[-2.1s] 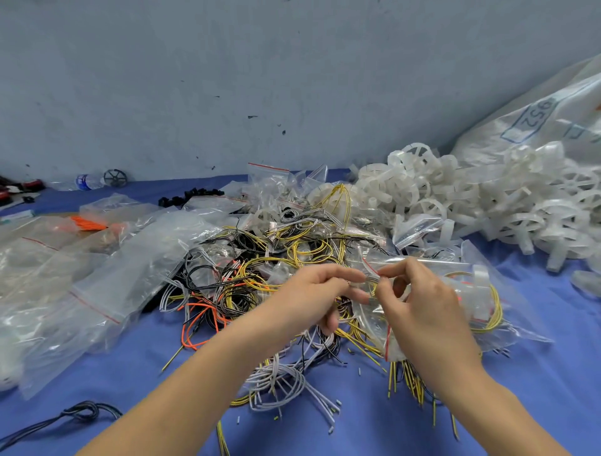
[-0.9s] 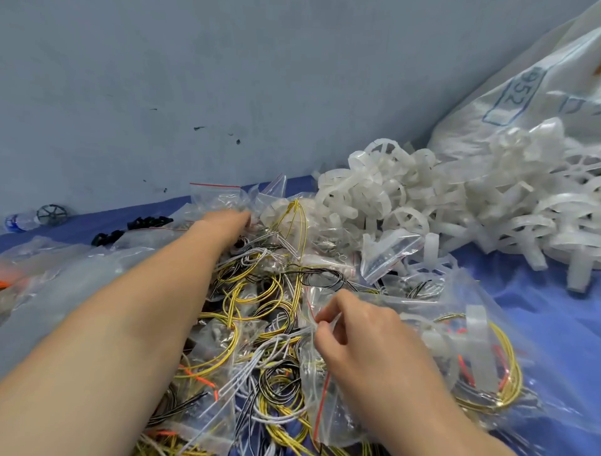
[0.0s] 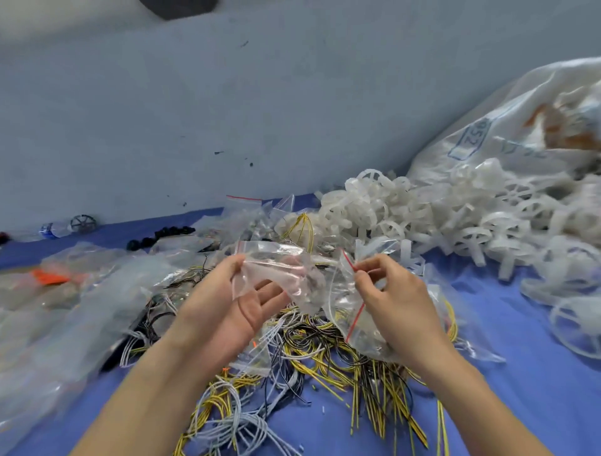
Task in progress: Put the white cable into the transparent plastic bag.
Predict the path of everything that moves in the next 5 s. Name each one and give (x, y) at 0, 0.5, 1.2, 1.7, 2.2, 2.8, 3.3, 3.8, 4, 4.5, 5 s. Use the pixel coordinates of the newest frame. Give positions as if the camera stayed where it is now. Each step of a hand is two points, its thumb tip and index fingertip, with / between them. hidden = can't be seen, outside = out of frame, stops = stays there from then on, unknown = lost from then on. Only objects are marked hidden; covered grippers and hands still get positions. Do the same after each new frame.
large clear zip bag with red seal, filled with parts: (399, 306) (407, 302) (427, 309) (411, 313) (349, 304) (286, 293) (288, 318) (277, 315) (284, 317) (305, 321) (319, 323)
small clear plastic packet: (279, 273) (315, 275) hidden hidden hidden hidden hidden hidden hidden hidden hidden
left hand: (252, 252)/(284, 257) (298, 260)/(326, 260) (353, 296)/(362, 300) (379, 354)/(376, 340) (282, 284)/(292, 297) (202, 235)/(223, 235) (227, 260)/(233, 260) (198, 254)/(201, 269) (238, 228)/(245, 212) (329, 224)/(316, 241) (318, 232)/(312, 246)
right hand: (357, 271)/(354, 274) (375, 263)/(370, 265) (337, 271)/(332, 270) (328, 260)/(325, 259) (329, 236)/(325, 222) (334, 187)/(332, 159) (329, 236)/(319, 232) (320, 221)/(310, 223) (313, 225)/(302, 228) (340, 219)/(325, 226) (340, 222)/(326, 233)

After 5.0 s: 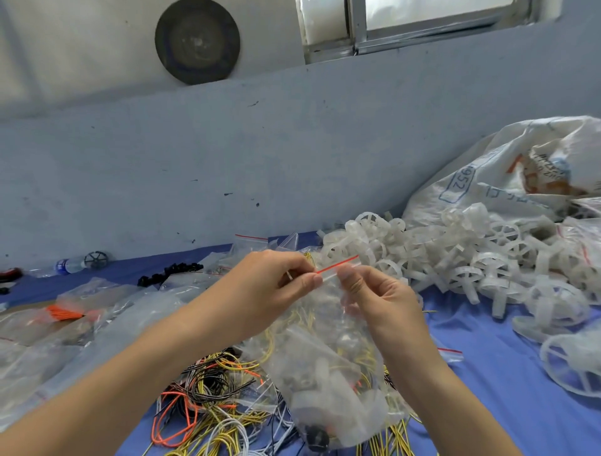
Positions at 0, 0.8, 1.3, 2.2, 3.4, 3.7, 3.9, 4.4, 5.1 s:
large clear zip bag with red seal, filled with parts: (324, 357) (333, 357) (334, 353) (324, 333) (331, 337) (320, 326) (303, 309) (309, 312) (325, 325)
left hand: (322, 276)/(317, 287) (293, 294)/(285, 309) (270, 295)/(275, 302) (272, 265)/(279, 274) (330, 242)/(340, 249) (290, 220)/(300, 229) (259, 206)/(271, 215) (251, 209)/(264, 221) (258, 235)/(269, 236)
right hand: (340, 268)/(329, 276) (337, 275)/(330, 283) (352, 267)/(345, 277) (368, 260)/(362, 245) (335, 265)/(357, 283) (344, 262)/(354, 274) (352, 256)/(356, 268) (386, 240)/(369, 231) (382, 248)/(367, 245)

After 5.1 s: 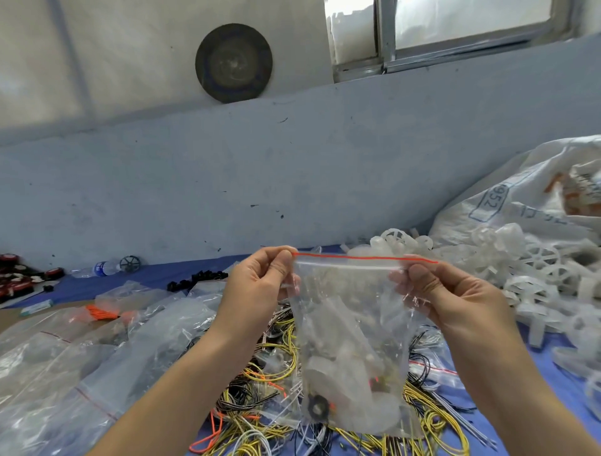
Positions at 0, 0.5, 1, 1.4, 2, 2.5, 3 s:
large clear zip bag with red seal, filled with parts: (355, 343) (383, 366) (382, 367) (384, 366) (386, 365) (378, 362) (494, 319)
left hand: (290, 251)/(300, 253) (381, 285)/(380, 298) (393, 293)/(388, 292) (389, 278)/(386, 285) (367, 300)/(358, 320) (307, 318)/(306, 327) (426, 236)/(433, 247)
right hand: (414, 269)/(398, 266) (396, 290)/(388, 285) (400, 278)/(387, 274) (396, 278)/(386, 274) (407, 272)/(403, 273) (416, 269)/(414, 268) (564, 234)/(556, 230)

